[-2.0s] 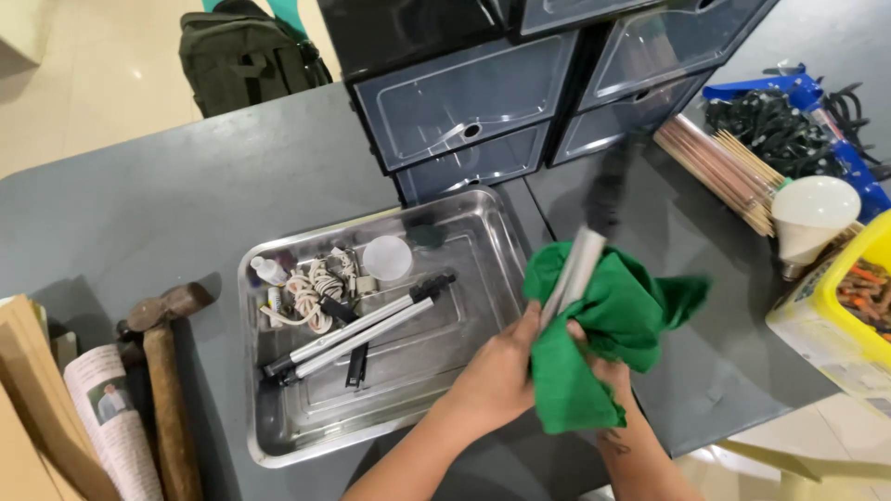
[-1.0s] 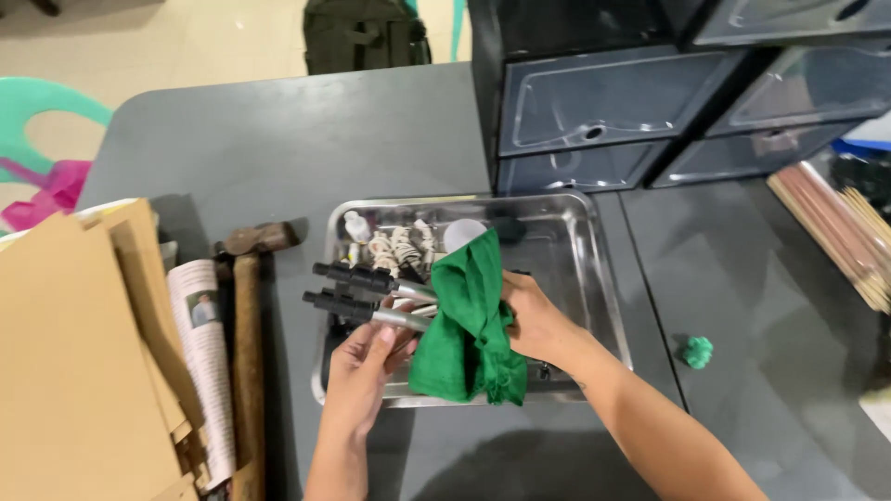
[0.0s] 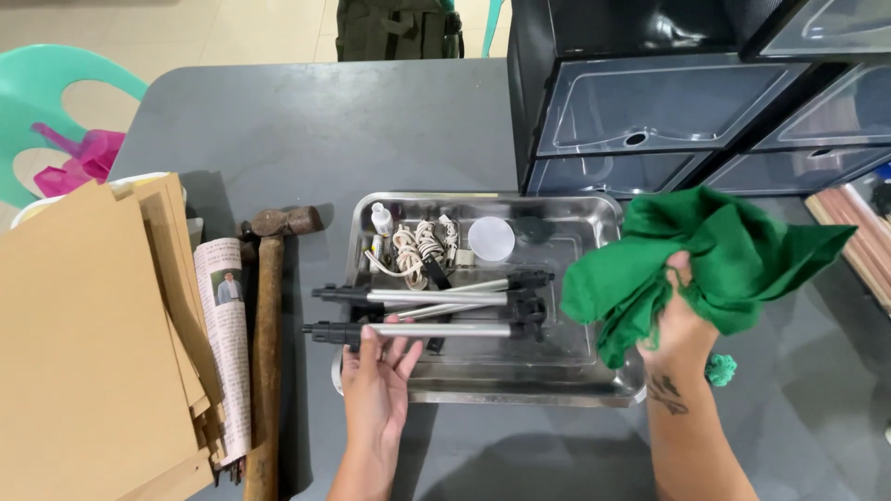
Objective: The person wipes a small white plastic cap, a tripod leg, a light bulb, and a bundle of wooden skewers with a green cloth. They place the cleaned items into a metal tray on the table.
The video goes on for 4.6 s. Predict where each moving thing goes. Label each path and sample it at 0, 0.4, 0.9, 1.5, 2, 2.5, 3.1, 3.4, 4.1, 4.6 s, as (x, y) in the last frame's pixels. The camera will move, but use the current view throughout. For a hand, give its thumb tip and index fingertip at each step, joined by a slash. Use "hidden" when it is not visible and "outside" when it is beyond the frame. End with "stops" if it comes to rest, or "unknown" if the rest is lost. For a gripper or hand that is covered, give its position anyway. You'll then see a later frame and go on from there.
green cloth: (689, 264) (537, 322) (498, 349) (618, 348) (848, 398) (837, 408) outside (816, 332) (733, 315) (682, 339)
silver and black tripod legs: (429, 315) (441, 318) (426, 332) (463, 346) (445, 344) stops
white light bulb: outside outside outside outside outside outside outside (752, 314) (660, 306) (654, 281)
left hand: (366, 331)/(380, 329) (404, 363)/(413, 338) (405, 374)/(370, 402) (520, 362)/(514, 350) (859, 344)/(869, 325) outside outside/(890, 226) (778, 341)/(762, 262) (683, 301)/(654, 229) (671, 297)/(623, 216)
right hand: (673, 265)/(679, 252) (545, 329)/(541, 291) (516, 369)/(498, 318) (629, 358)/(643, 305) (854, 406)/(878, 393) (842, 423)/(875, 397) (826, 391)/(852, 381) (814, 328)/(803, 304) (650, 328)/(664, 293) (649, 326)/(654, 314)

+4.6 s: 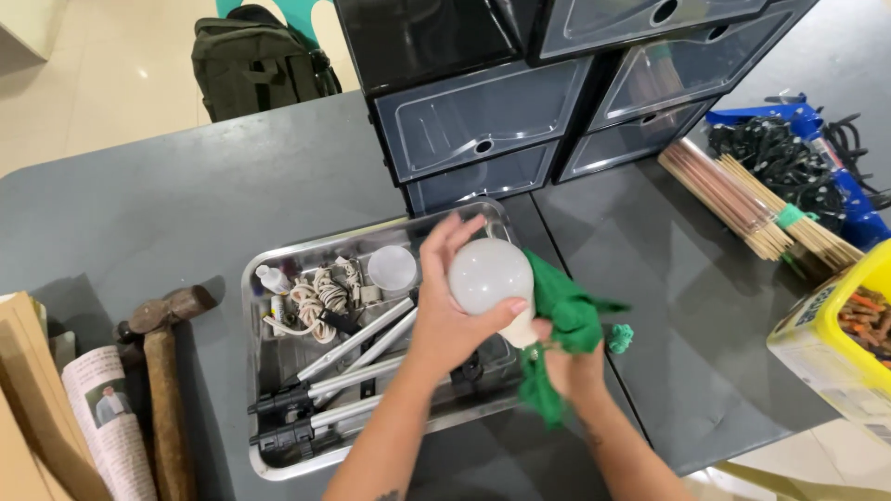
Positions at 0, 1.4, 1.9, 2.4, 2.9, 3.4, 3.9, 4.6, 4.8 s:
green cloth: (564, 323) (672, 350) (733, 373) outside outside outside outside (886, 344) (874, 348)
white light bulb: (496, 285) (492, 253) stops
bundle of wooden skewers with green band: (789, 216) (789, 216) (789, 216) (789, 216) (789, 216) (789, 216) (785, 194) (741, 198) (734, 197)
yellow tub of crayons: (846, 331) (846, 331) (846, 331) outside (789, 320) (871, 318) (875, 321) (864, 320) (856, 318)
left hand: (513, 297)/(461, 230) (612, 244)/(612, 220) (764, 250)/(773, 228) (821, 299)/(809, 289) (722, 284)/(727, 252) (787, 293)/(778, 243) (751, 244)/(775, 220) (743, 222)/(757, 211) (727, 224)/(738, 216)
right hand: (533, 319)/(537, 305) (660, 336)/(666, 323) (723, 364)/(740, 346) outside outside outside outside (875, 358)/outside (863, 357)/outside

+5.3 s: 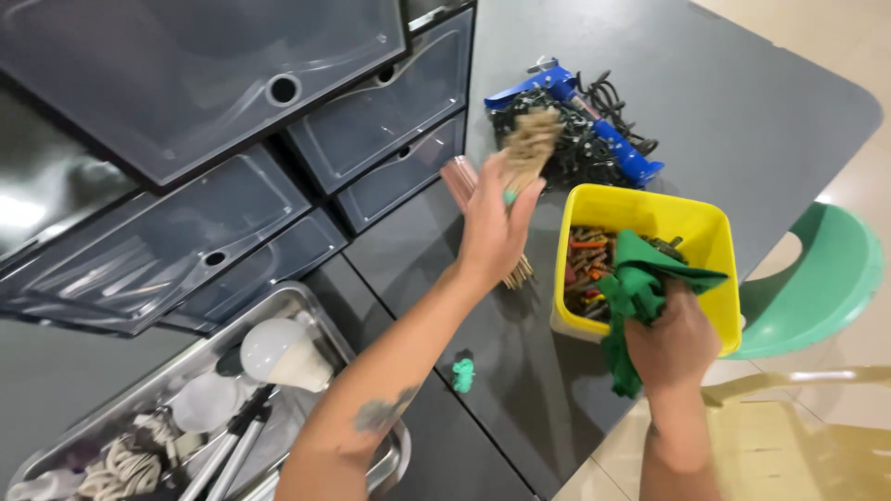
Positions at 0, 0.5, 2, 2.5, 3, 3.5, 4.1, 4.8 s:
green cloth: (640, 292) (610, 279) (573, 345) outside (366, 391) (402, 342) (412, 368) (374, 419)
bundle of wooden skewers with green band: (521, 167) (347, 285) (553, 356) (302, 447) (331, 377) (374, 384) (380, 356) (289, 381)
yellow tub of crayons: (646, 271) (621, 268) (607, 281) stops
left hand: (537, 185)/(523, 156) (353, 290)/(355, 251) (377, 421)/(365, 381) (298, 415)/(330, 391) (335, 422)/(283, 337) (375, 435)/(309, 370) (369, 466)/(311, 363) (292, 388)/(263, 362)
right hand: (633, 303)/(656, 280) (596, 287)/(623, 268) (414, 392)/(407, 368) (351, 488)/(347, 499) (380, 383)/(383, 329) (414, 330)/(394, 312) (378, 362)/(377, 359) (348, 431)/(337, 403)

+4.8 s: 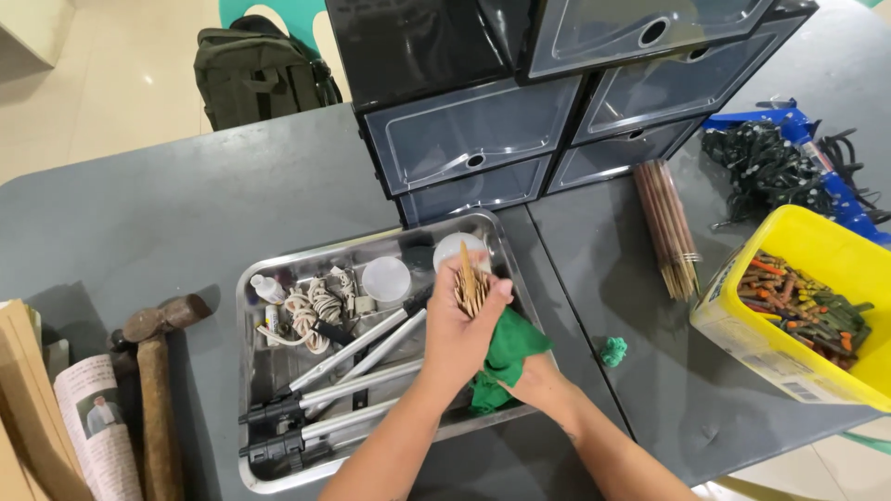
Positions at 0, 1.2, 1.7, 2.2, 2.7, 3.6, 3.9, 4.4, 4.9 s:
green cloth: (508, 355) (709, 286) (522, 344) (633, 354) (628, 353) (504, 337) (505, 342) (484, 326) (420, 348)
bundle of wooden skewers with green band: (471, 289) (501, 319) (411, 298) (448, 303) (450, 295) (437, 293) (429, 305) (386, 308) (312, 364)
left hand: (504, 286)/(484, 259) (540, 329)/(526, 311) (389, 259)/(400, 256) (419, 263)/(424, 266) (390, 271)/(355, 255) (365, 219)/(361, 211) (373, 250)/(370, 240) (309, 302)/(301, 275) (240, 370)/(226, 353)
right hand: (483, 356)/(481, 330) (794, 324)/(738, 258) (523, 361)/(509, 347) (660, 349)/(675, 322) (650, 348)/(661, 325) (528, 355)/(524, 309) (492, 375)/(482, 322) (502, 350)/(457, 300) (419, 354)/(367, 339)

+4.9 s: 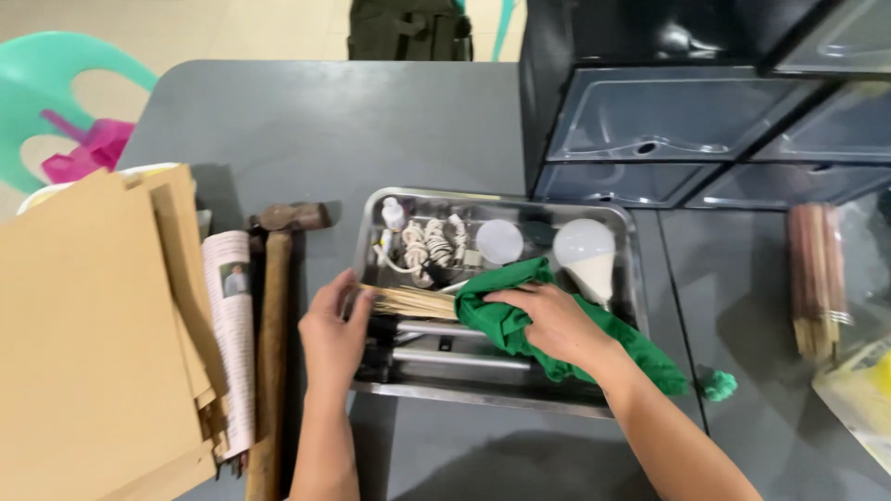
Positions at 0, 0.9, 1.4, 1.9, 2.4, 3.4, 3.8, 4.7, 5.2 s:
green cloth: (536, 317) (808, 362) (790, 290) (750, 276) (770, 363) (734, 370) (777, 365) outside outside
bundle of wooden skewers with green band: (425, 303) (449, 310) stops
clear cylindrical jar: (817, 267) (817, 267) (811, 228) (811, 229) (780, 276) (728, 331) (726, 342) (807, 337) outside
bunch of reddish-brown sticks: (817, 283) (817, 283) (806, 205) (820, 202) (768, 297) (733, 297) (734, 331) (767, 323) (798, 311)
left hand: (361, 290)/(349, 271) (459, 297)/(462, 274) (686, 335)/(697, 317) (688, 334)/(699, 319) (712, 369)/(772, 300) (694, 285)/(701, 275) (698, 301)/(696, 258) (702, 328)/(728, 295) (701, 310)/(714, 279)
right hand: (532, 323)/(486, 294) (867, 362)/outside (790, 282)/(841, 234) (769, 253)/(801, 232) (795, 326)/(758, 300) (694, 360)/(744, 314) (758, 414)/(767, 340) (865, 397)/(849, 331) outside

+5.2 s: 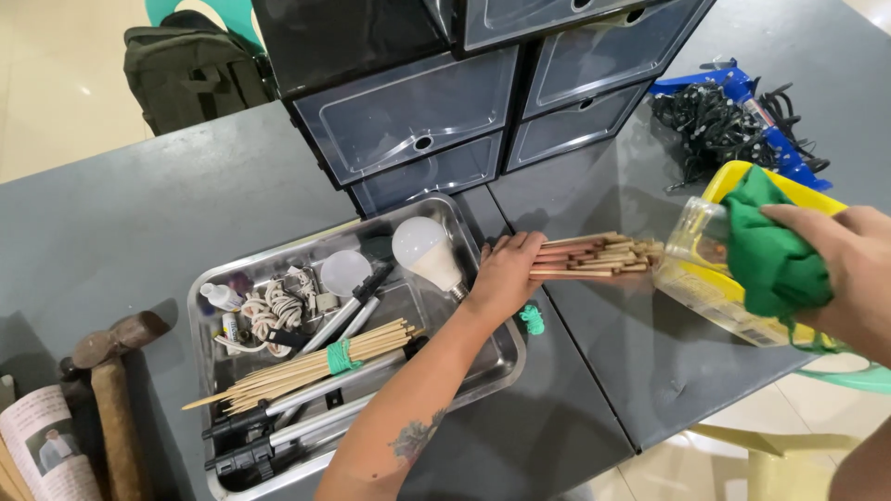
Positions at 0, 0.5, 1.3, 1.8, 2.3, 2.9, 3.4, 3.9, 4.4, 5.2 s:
green cloth: (768, 257) (614, 227) (594, 235) (510, 334) (510, 332) (457, 383) (482, 364) (575, 348) (621, 329) (547, 332)
clear cylindrical jar: (717, 237) (581, 189) (538, 181) (239, 428) outside (241, 495) (225, 450) (396, 289) (375, 303) (375, 303)
bunch of reddish-brown sticks: (585, 259) (573, 284) (525, 299) stops
metal tray: (351, 341) (351, 341) (351, 341) (351, 341) (351, 341) (324, 343) (299, 348) stops
left hand: (543, 275)/(541, 244) (523, 279)/(549, 254) (539, 327)/(535, 245) (337, 440)/(294, 366) outside/(297, 468) outside/(277, 481) (320, 479)/(268, 431) (440, 326)/(395, 278) (402, 328)/(323, 278) (441, 401)/(435, 372)
right hand: (777, 308)/(773, 209) (594, 251)/(611, 177) (573, 250)/(580, 171) (530, 319)/(536, 303) (553, 333)/(552, 308) (459, 412)/(415, 384) (497, 356)/(495, 348) (607, 339)/(607, 328) (636, 345)/(661, 319) (527, 357)/(518, 321)

